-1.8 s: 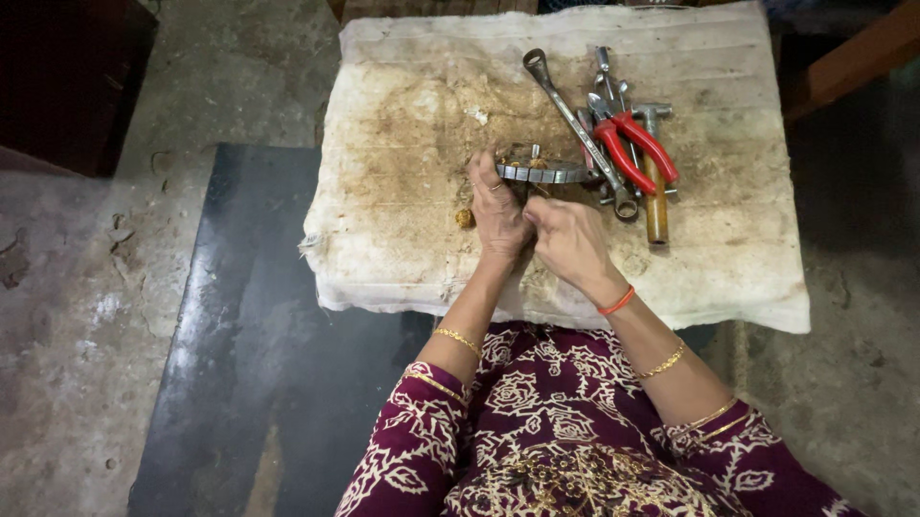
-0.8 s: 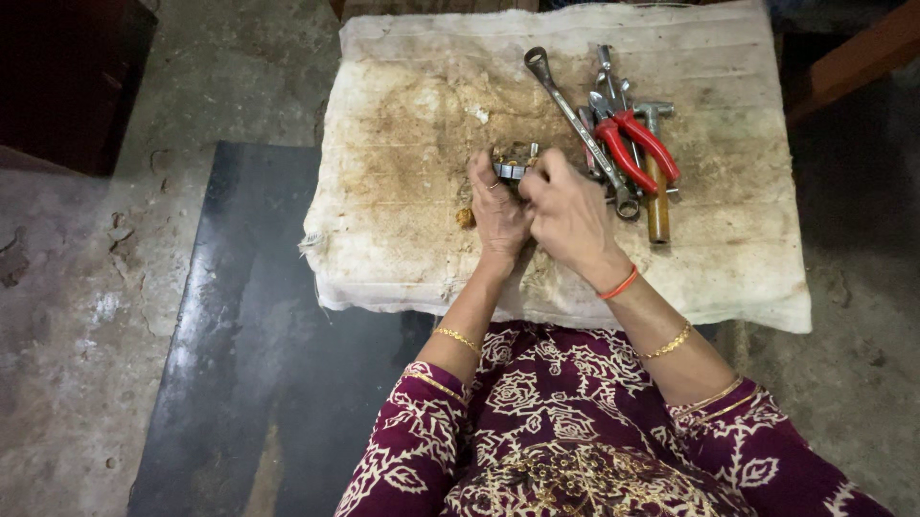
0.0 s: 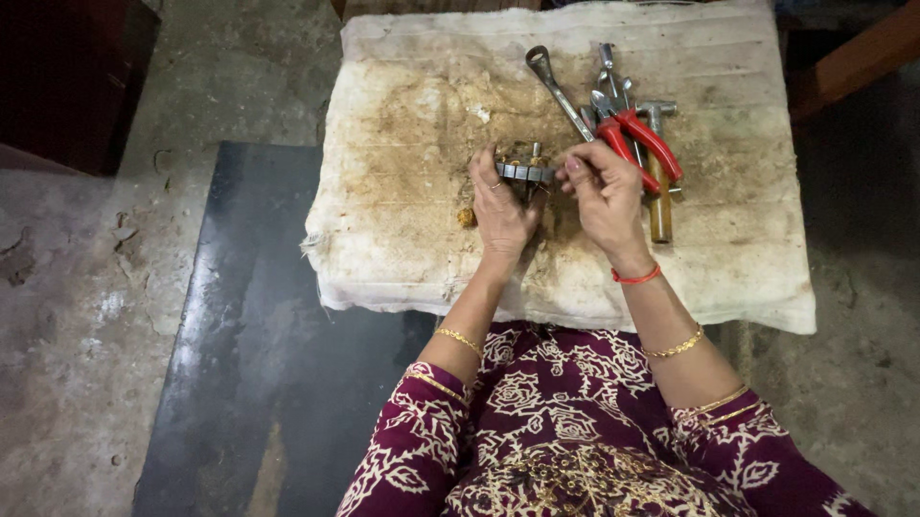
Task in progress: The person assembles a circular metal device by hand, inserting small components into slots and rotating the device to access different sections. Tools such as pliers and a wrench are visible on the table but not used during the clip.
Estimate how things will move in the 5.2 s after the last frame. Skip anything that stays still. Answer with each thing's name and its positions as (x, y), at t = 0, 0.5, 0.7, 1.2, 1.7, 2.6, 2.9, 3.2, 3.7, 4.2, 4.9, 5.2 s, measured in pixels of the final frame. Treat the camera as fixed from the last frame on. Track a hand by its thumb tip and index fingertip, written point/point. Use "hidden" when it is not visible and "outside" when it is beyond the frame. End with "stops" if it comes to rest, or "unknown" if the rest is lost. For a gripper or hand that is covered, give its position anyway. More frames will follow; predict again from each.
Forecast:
right hand: (566, 159)/(560, 159) (540, 184)/(546, 170) (548, 184)/(551, 176) (535, 205)/(540, 202) (544, 208)/(546, 206) (556, 196)/(562, 201) (572, 150)/(586, 141) (542, 156)/(553, 155) (535, 147)/(543, 150) (533, 135)/(539, 143) (549, 158)/(539, 160) (554, 167)/(548, 159)

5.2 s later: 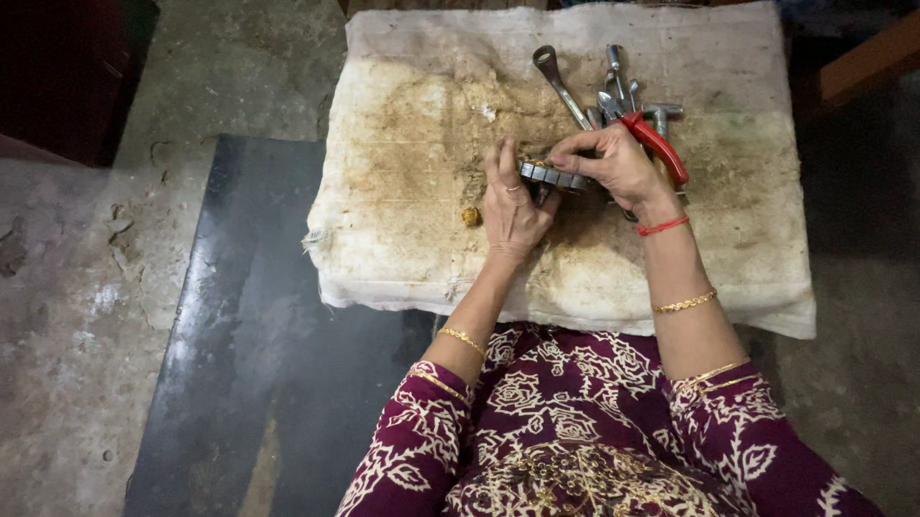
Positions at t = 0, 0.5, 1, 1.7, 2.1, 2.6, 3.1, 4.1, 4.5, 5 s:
round slotted metal motor stator with shaft: (553, 177) (552, 175) (562, 181) (562, 181) (566, 160) (543, 169) stops
left hand: (554, 189)/(505, 136) (560, 194)/(497, 135) (559, 200)/(520, 139) (557, 203)/(544, 189) (546, 179)/(542, 148) (512, 202)/(509, 169) (522, 186)/(533, 180) (525, 194)/(529, 200) (523, 189)/(527, 194) (528, 189)/(527, 180)
right hand: (559, 164)/(552, 155) (577, 165)/(584, 174) (594, 158)/(591, 166) (574, 159)/(573, 160) (582, 143)/(580, 145) (567, 156)/(566, 158) stops

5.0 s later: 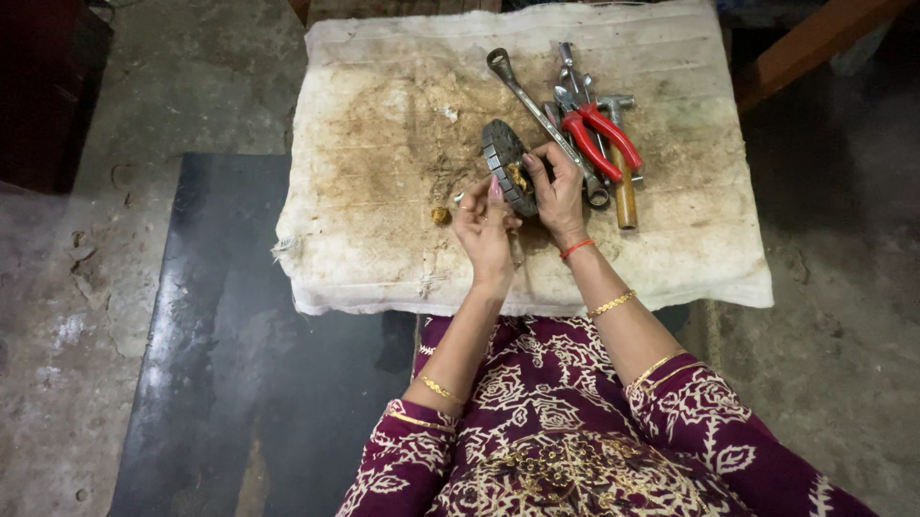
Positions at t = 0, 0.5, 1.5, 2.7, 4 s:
right hand: (526, 154)/(530, 163) (526, 153)/(530, 162) (518, 182)/(518, 166) stops

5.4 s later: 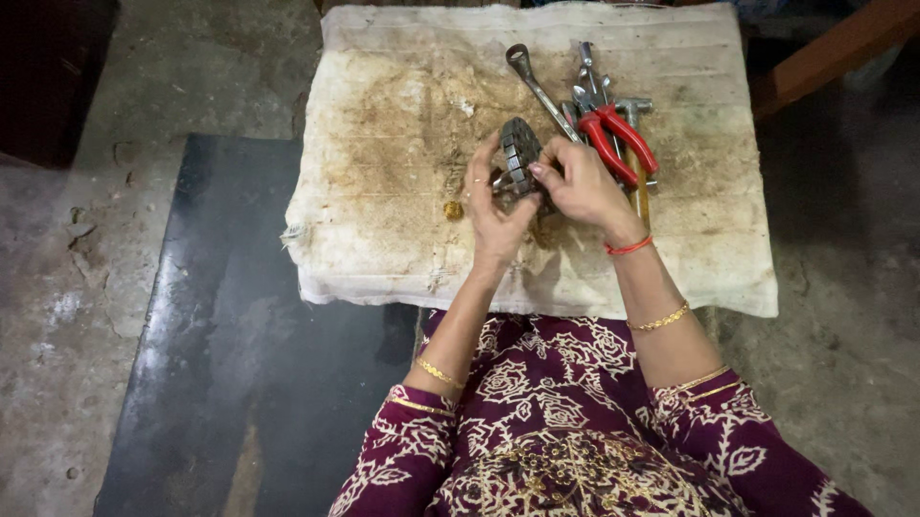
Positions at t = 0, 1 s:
left hand: (534, 196)/(493, 133) (558, 195)/(498, 126)
right hand: (535, 168)/(549, 170) (538, 174)/(531, 156)

